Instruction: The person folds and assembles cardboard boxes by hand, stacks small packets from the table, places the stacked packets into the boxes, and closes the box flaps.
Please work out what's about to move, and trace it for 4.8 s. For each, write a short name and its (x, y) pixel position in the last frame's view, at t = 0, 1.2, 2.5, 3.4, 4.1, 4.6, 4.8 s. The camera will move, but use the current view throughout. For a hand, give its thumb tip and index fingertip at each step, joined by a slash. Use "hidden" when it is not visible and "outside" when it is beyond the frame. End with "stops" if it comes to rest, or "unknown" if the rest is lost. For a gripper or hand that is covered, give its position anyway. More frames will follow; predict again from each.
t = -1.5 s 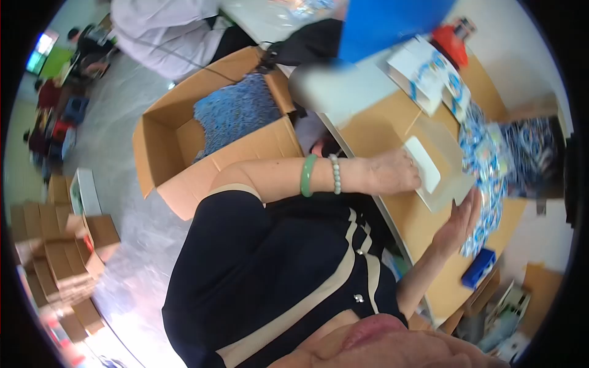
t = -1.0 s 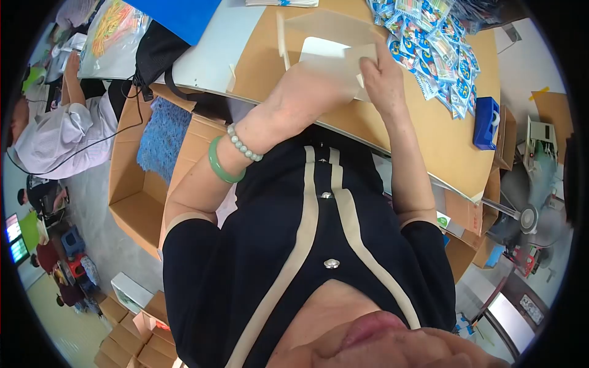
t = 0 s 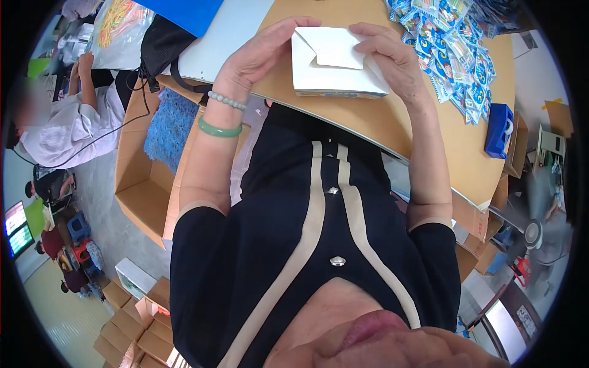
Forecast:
white cardboard display box with blue print: (338, 63) (333, 77) (302, 46) (248, 23) stops
stack of small blue and white packets: hidden hidden hidden hidden (379, 55) (335, 63) (337, 68)
left hand: (304, 27)/(316, 21) (317, 42)/(314, 39) (263, 60)/(260, 44) (323, 103)/(320, 95) (374, 63)/(377, 56) (329, 62)/(328, 49) (334, 62)/(330, 49)
right hand: (369, 52)/(360, 48) (355, 53)/(350, 41) (333, 68)/(335, 47) (405, 72)/(429, 62) (394, 97)/(405, 74) (404, 94)/(413, 80) (410, 86)/(419, 76)

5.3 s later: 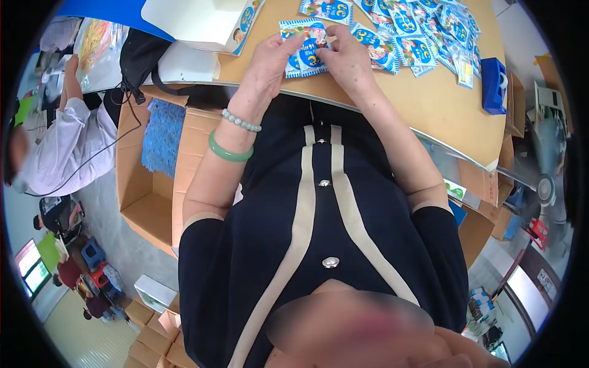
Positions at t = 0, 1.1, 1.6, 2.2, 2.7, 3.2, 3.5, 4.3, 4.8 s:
stack of small blue and white packets: (304, 49) (297, 44) (306, 47) (311, 43) (312, 42) (312, 43) (314, 42) (321, 44) (316, 44)
left hand: (298, 38)/(303, 37) (303, 34)/(303, 28) (303, 33)/(301, 29) (306, 26)/(314, 28) (299, 21)/(311, 28) (296, 18)/(309, 30) (299, 16)/(312, 28) (322, 40)/(316, 31) (320, 41)/(310, 32)
right hand: (317, 50)/(325, 36) (312, 58)/(314, 48) (376, 43)/(378, 33) (315, 67)/(327, 42) (317, 65)/(330, 40) (318, 62)/(330, 39) (318, 62)/(330, 40) (378, 59)/(383, 46) (332, 51)/(338, 44)

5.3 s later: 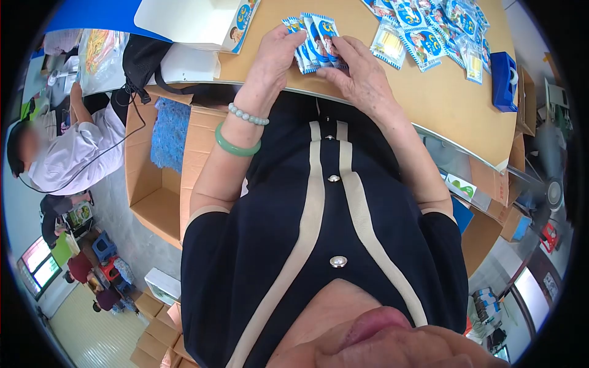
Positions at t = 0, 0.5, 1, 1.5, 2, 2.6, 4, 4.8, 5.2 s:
stack of small blue and white packets: (313, 42) (313, 42) (325, 41) (321, 43) (323, 45) (333, 45) (335, 45) (333, 45) (327, 37)
left hand: (301, 29)/(309, 29) (307, 35)/(312, 31) (326, 33)/(312, 28) (319, 35)/(310, 28) (327, 35)/(318, 25) (335, 43)/(318, 31) (336, 41)/(315, 30) (335, 42)/(311, 31) (337, 35)/(309, 26)
right hand: (325, 65)/(334, 39) (331, 64)/(337, 41) (358, 63)/(367, 43) (401, 51)/(405, 46) (338, 31)/(337, 28) (425, 56)/(434, 48) (419, 60)/(425, 50) (404, 59)/(415, 53) (346, 65)/(346, 51)

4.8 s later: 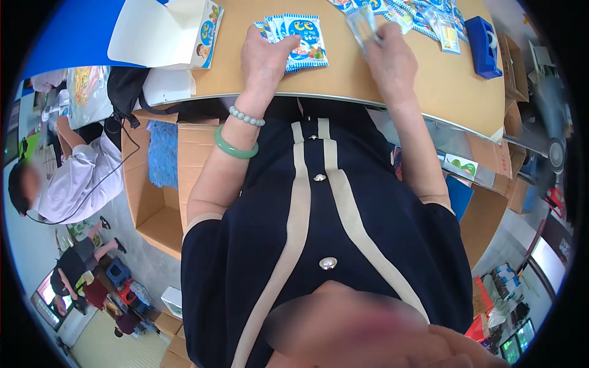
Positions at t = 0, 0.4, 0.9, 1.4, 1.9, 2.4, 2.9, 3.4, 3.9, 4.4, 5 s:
stack of small blue and white packets: (296, 42) (287, 35) (292, 38) (282, 38) (293, 38) (295, 32) (296, 29) (282, 39) (294, 36) (288, 35) (297, 34)
left hand: (297, 39)/(273, 33) (297, 31)/(270, 28) (294, 35)/(265, 31) (292, 28)/(264, 28) (291, 29)/(263, 28) (297, 31)/(269, 29) (277, 40)/(263, 38) (286, 31)/(259, 32) (294, 32)/(262, 31) (299, 33)/(264, 32) (303, 33)/(264, 27)
right hand: (369, 41)/(380, 33) (309, 58)/(305, 45) (364, 6)/(375, 2) (296, 36)/(302, 30) outside outside (329, 32)/(330, 13) (314, 36)/(313, 26) (324, 13)/(326, 11) (322, 29)/(328, 29) (337, 6)/outside

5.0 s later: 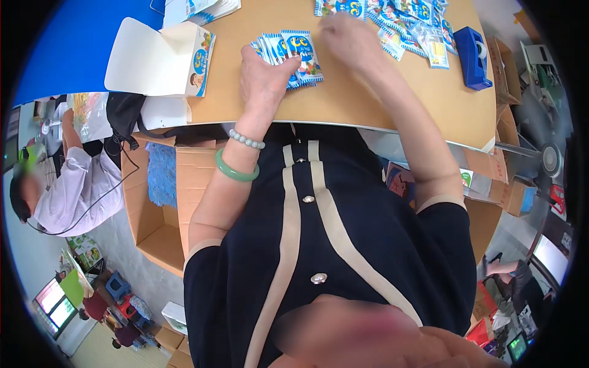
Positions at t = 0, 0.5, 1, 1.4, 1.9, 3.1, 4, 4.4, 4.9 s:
stack of small blue and white packets: (292, 59) (287, 58) (293, 57) (297, 55) (298, 54) (295, 53) (303, 52) (297, 52) (303, 53)
left hand: (297, 59)/(259, 53) (298, 61)/(260, 54) (301, 57)/(277, 46) (303, 57)/(273, 48) (301, 57)/(270, 49) (315, 53)/(294, 40) (302, 49)/(271, 46) stops
right hand: (329, 30)/(324, 16) (316, 51)/(319, 50) (309, 52)/(306, 39) (337, 49)/(339, 36) (366, 86)/(378, 79) (306, 78)/(308, 46) (333, 51)/(334, 36) (332, 61)/(331, 43) (429, 50)/(433, 45)

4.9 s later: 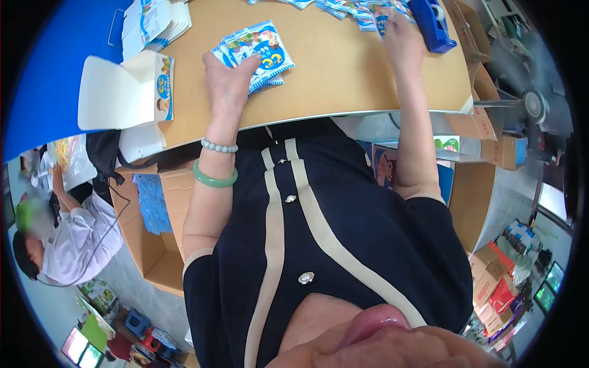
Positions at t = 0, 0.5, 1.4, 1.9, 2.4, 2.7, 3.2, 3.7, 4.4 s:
left hand: (256, 56)/(227, 55) (255, 55)/(221, 56) (259, 57)/(228, 54) (261, 57)/(228, 54) (261, 58)/(225, 56) (251, 54)/(231, 51) (250, 49)/(237, 47) (247, 48)/(249, 50) (260, 49)/(252, 57)
right hand: (382, 24)/(386, 18) (274, 46)/(284, 48) (390, 41)/(396, 36) (334, 42)/(328, 33) (268, 53)/(277, 32) (258, 43)/(272, 31) (261, 44)/(265, 39) (267, 45)/(265, 36) (274, 62)/(281, 47)

